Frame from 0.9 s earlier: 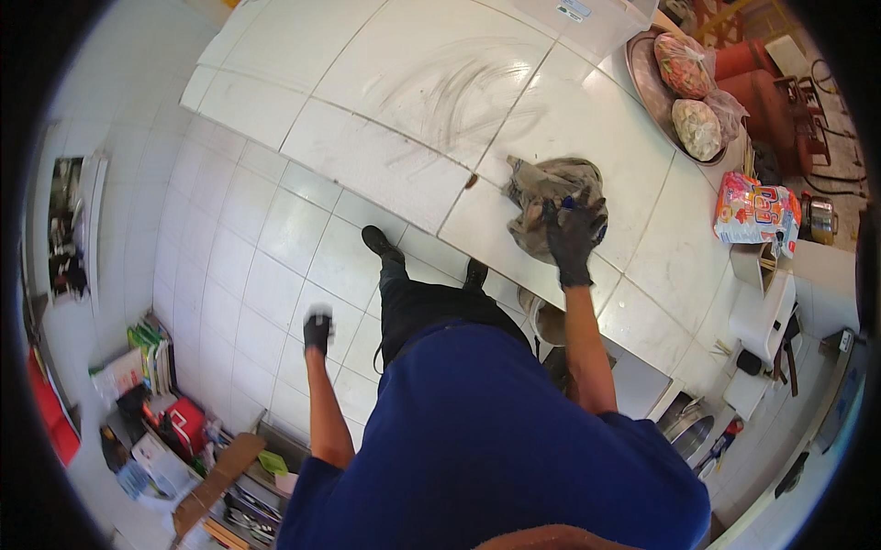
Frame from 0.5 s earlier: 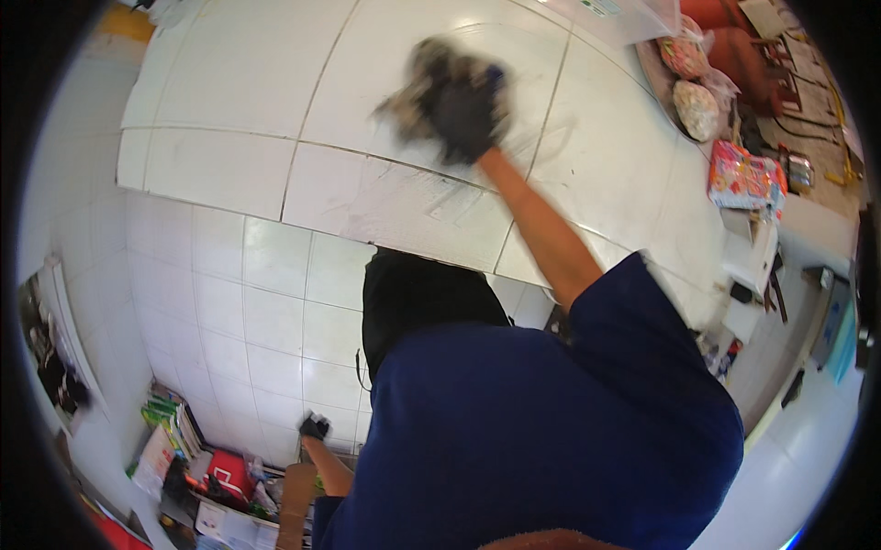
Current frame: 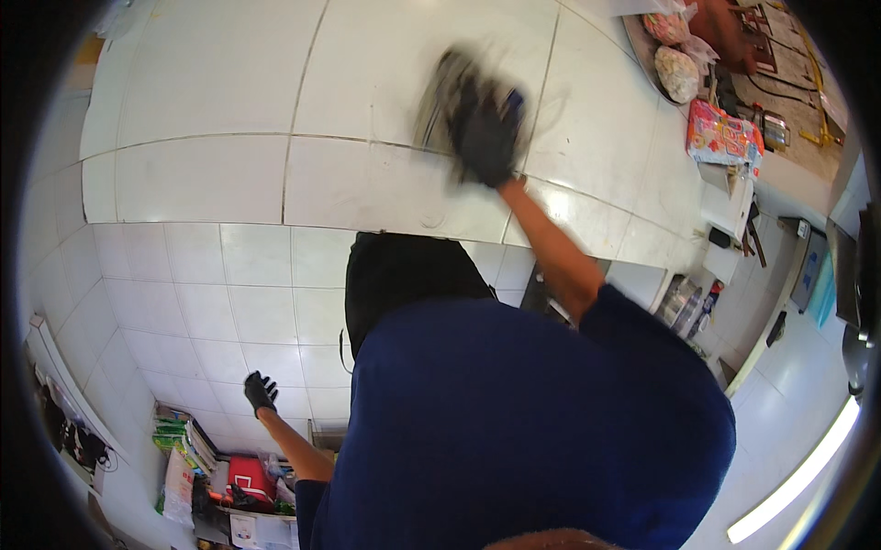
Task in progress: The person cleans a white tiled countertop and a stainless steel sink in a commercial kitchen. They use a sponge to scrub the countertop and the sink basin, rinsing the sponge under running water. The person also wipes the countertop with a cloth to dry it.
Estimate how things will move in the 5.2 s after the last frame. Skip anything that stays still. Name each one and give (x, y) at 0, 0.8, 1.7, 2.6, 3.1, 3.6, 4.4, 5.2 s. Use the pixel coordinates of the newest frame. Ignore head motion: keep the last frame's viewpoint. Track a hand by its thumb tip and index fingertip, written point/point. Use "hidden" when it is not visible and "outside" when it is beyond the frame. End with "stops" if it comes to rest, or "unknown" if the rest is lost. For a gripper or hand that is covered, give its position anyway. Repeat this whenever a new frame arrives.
gray patterned cloth: (471, 110) (574, 69) (348, 210) (587, 149) (563, 151) (312, 114) (378, 153) (595, 132)
left hand: (257, 372)/(257, 372) (276, 428)/(283, 432) (267, 375)/(268, 376) (265, 382)/(269, 383) (357, 409)/(372, 411) (292, 394)/(292, 391) (215, 326)/(215, 322) (359, 383)/(354, 381)
right hand: (482, 111)/(494, 85) (558, 62)/(574, 52) (341, 243)/(323, 226) (560, 142)/(589, 120) (553, 161)/(568, 136) (303, 111)/(279, 94) (351, 192)/(345, 153) (564, 135)/(589, 111)

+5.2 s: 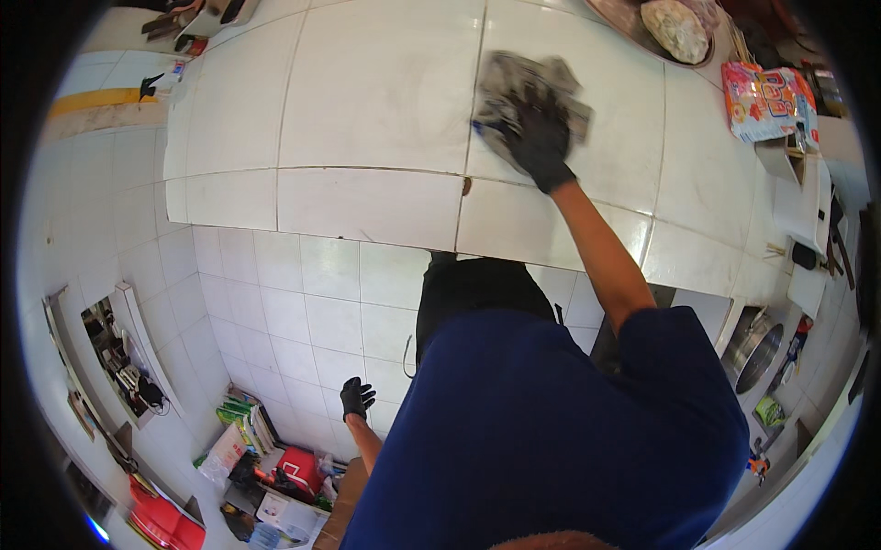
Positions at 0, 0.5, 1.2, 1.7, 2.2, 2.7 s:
gray patterned cloth: (531, 107) (370, 208) (402, 91) (583, 233) (742, 256) (751, 302)
left hand: (357, 379)/(357, 378) (365, 380)/(368, 379) (287, 330)/(288, 328) (327, 339)/(331, 342) (339, 327)/(339, 322) (442, 406)/(442, 404)
right hand: (504, 122)/(524, 87) (358, 245)/(341, 213) (380, 102)/(393, 79) (561, 243)/(586, 220) (736, 254)/(747, 258) (678, 286)/(685, 272)

